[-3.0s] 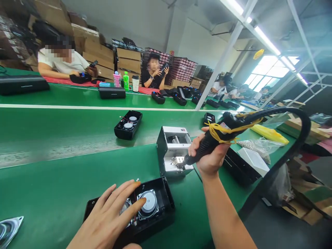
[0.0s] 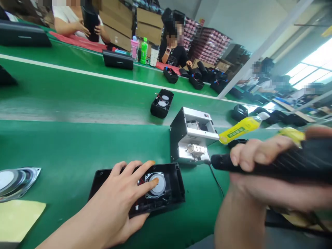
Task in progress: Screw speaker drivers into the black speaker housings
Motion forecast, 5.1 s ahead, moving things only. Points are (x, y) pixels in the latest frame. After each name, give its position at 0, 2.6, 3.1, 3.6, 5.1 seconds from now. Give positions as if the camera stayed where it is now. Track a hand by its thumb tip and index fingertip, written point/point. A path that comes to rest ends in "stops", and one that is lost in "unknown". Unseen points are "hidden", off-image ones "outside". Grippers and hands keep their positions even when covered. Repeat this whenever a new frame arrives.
black electric screwdriver: hidden (167, 230) (172, 226) (299, 183) (229, 221)
left hand: (147, 209)/(158, 185) (138, 213)/(151, 185) (138, 218)/(150, 185) (126, 197)/(133, 204) (116, 210)/(131, 188)

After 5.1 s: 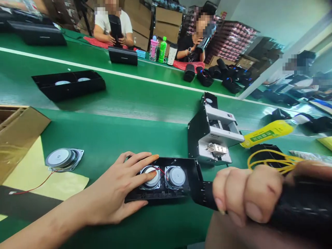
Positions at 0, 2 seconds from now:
black electric screwdriver: (280, 204) (267, 197)

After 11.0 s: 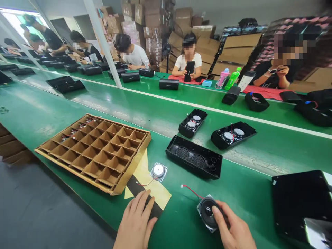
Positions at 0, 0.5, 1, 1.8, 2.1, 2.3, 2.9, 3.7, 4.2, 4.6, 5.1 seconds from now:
black-cone speaker driver with red wire: (210, 212) (215, 207) stops
yellow backing sheet with black foam: (149, 194) (158, 209) (182, 242) (197, 231) (183, 244) (183, 244) (177, 231) (158, 204) (151, 197) (142, 198) (145, 197)
thin black foam strip: hidden hidden hidden hidden hidden hidden outside (150, 199) (138, 190) (160, 195) (196, 205)
cardboard divider tray: (96, 149) (96, 149) (96, 149) (96, 149) (96, 149) (96, 149) (96, 149) (96, 149) (93, 146) (105, 150) (120, 155)
left hand: (153, 215)/(158, 200) (158, 236)/(164, 229) (158, 234)/(159, 208) (181, 239)/(179, 244) (177, 240)/(183, 241) (177, 236)/(182, 240) (150, 205)/(151, 210) (122, 195)/(122, 189) (111, 181)/(110, 181) unknown
right hand: (210, 207)/(206, 205) (221, 213)/(220, 206) (199, 233)/(194, 232) (190, 243)/(184, 237) (185, 236)/(181, 234) (183, 236)/(181, 237) outside (145, 216)/(139, 201) (132, 205)/(131, 190) (141, 216)/(135, 192) (198, 235)/(195, 194)

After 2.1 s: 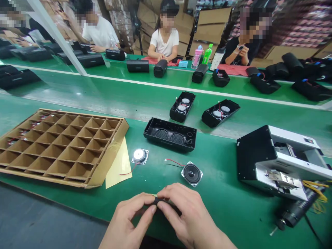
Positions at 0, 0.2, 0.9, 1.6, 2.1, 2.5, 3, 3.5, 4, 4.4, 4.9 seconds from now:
black-cone speaker driver with red wire: (192, 174) (192, 174) (192, 174) (192, 174) (192, 174) (192, 174) (192, 174) (193, 175) (187, 183) (186, 201) (189, 205)
yellow backing sheet with black foam: (166, 210) (165, 210) (163, 202) (144, 186) (137, 182) (124, 184) (127, 182) stops
thin black foam strip: hidden hidden (175, 207) (133, 183) (120, 177) (141, 177) (174, 176) (215, 174) (202, 180) (194, 186) (194, 189)
cardboard divider tray: (60, 145) (60, 145) (60, 145) (60, 145) (51, 143) (70, 145) (90, 148) stops
left hand: (155, 208)/(161, 207) (154, 204)/(161, 206) (130, 187)/(133, 191) (99, 186)/(99, 180) (81, 175)/(81, 176) unknown
right hand: (160, 202)/(157, 202) (159, 203)/(158, 204) (211, 193)/(206, 194) (130, 199)/(122, 188) (114, 193)/(112, 180) (120, 199)/(110, 179) (174, 198)/(171, 166) (216, 173)/(212, 182) (206, 177)/(210, 188) (198, 185)/(203, 197) (197, 188)/(203, 199)

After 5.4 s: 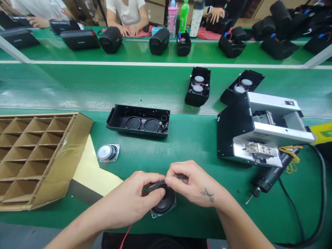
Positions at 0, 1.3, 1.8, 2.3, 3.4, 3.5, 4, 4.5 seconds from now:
black-cone speaker driver with red wire: (162, 199) (160, 197) (163, 202) (161, 200) (160, 194) (159, 201) (154, 205) (154, 206)
thin black foam strip: (163, 183) (170, 181) (172, 180) (169, 180) (168, 178) (166, 179) (158, 188) (158, 187)
left hand: (166, 191)/(169, 200) (166, 182)/(176, 182) (167, 181)/(170, 193) (164, 179)/(164, 192) (162, 182)/(160, 187) (158, 187)/(159, 190) (154, 197)/(166, 185) (154, 194)/(166, 188)
right hand: (166, 180)/(174, 190) (175, 177)/(180, 186) (176, 176)/(182, 185) (174, 178)/(178, 187) (167, 185)/(168, 182) (165, 188)/(169, 189) (165, 184)/(172, 188) (165, 181)/(168, 187)

